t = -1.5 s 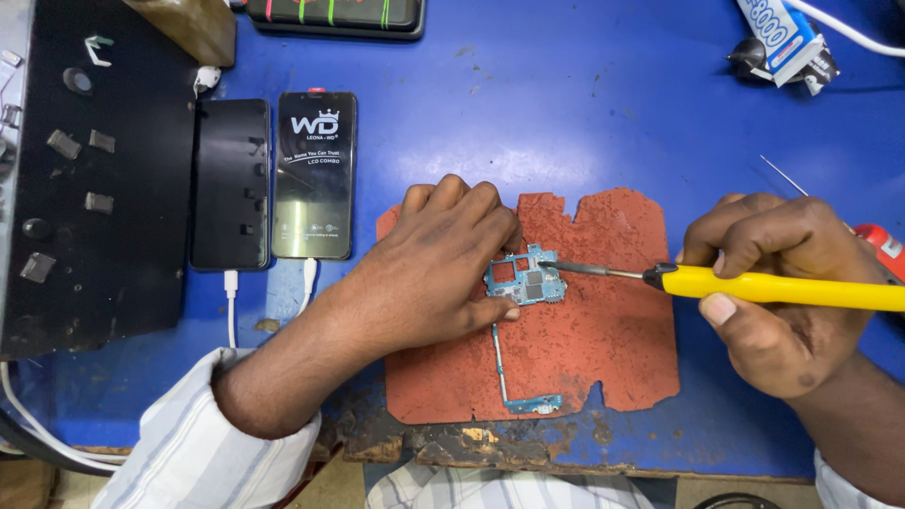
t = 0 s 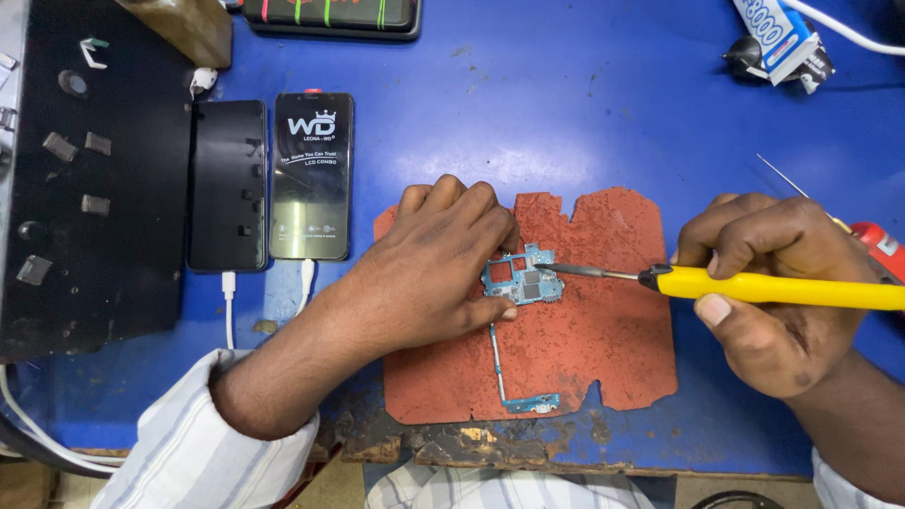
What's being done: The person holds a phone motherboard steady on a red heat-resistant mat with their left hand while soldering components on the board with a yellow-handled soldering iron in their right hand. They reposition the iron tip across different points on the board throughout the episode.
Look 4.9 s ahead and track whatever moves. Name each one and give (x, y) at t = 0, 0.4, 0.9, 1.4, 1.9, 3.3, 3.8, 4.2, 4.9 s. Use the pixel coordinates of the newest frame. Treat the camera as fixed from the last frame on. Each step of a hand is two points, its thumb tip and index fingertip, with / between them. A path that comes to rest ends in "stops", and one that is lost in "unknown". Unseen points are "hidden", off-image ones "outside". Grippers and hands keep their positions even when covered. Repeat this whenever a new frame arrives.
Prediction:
yellow-handled soldering iron: (724, 284) (726, 285) (747, 284) (732, 279) stops
left hand: (508, 321)/(505, 238) (507, 320)/(502, 241) (483, 327)/(502, 249) (489, 299)/(518, 226) (486, 285)/(512, 245) (517, 306)/(516, 238) stops
right hand: (706, 290)/(729, 258) (705, 289)/(728, 258) (732, 289)/(768, 254) (723, 286)/(767, 248) (745, 293)/(778, 267) (739, 281)/(781, 250) (737, 280)/(777, 249) stops

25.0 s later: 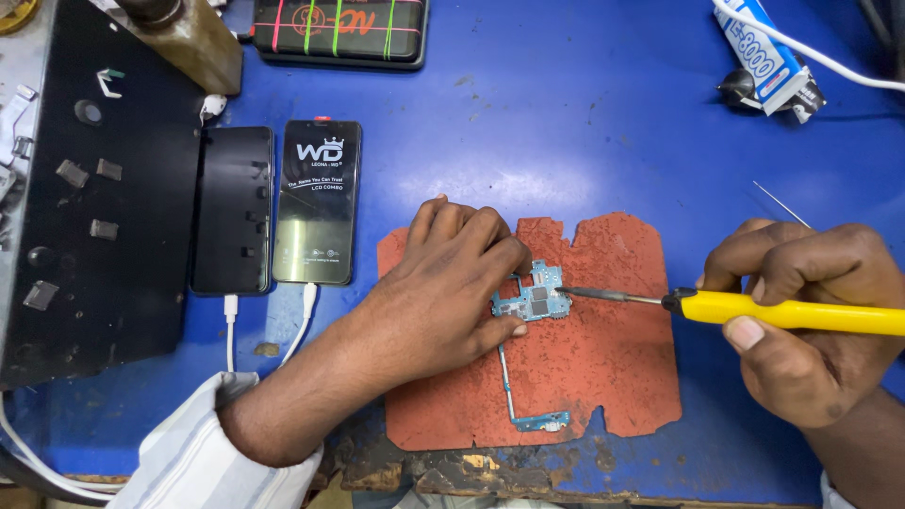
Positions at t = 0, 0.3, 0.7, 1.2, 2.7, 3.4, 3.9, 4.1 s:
yellow-handled soldering iron: (747, 310) (747, 310) (750, 313) (751, 318) (737, 323) stops
left hand: (519, 338)/(519, 264) (519, 338)/(518, 264) (520, 338)/(517, 266) (532, 331)/(500, 251) (522, 358)/(524, 253) (521, 355)/(519, 260) stops
right hand: (734, 307)/(777, 277) (735, 309)/(777, 279) (739, 312)/(783, 279) (740, 324)/(783, 288) (727, 326)/(772, 289) (727, 326)/(763, 291) stops

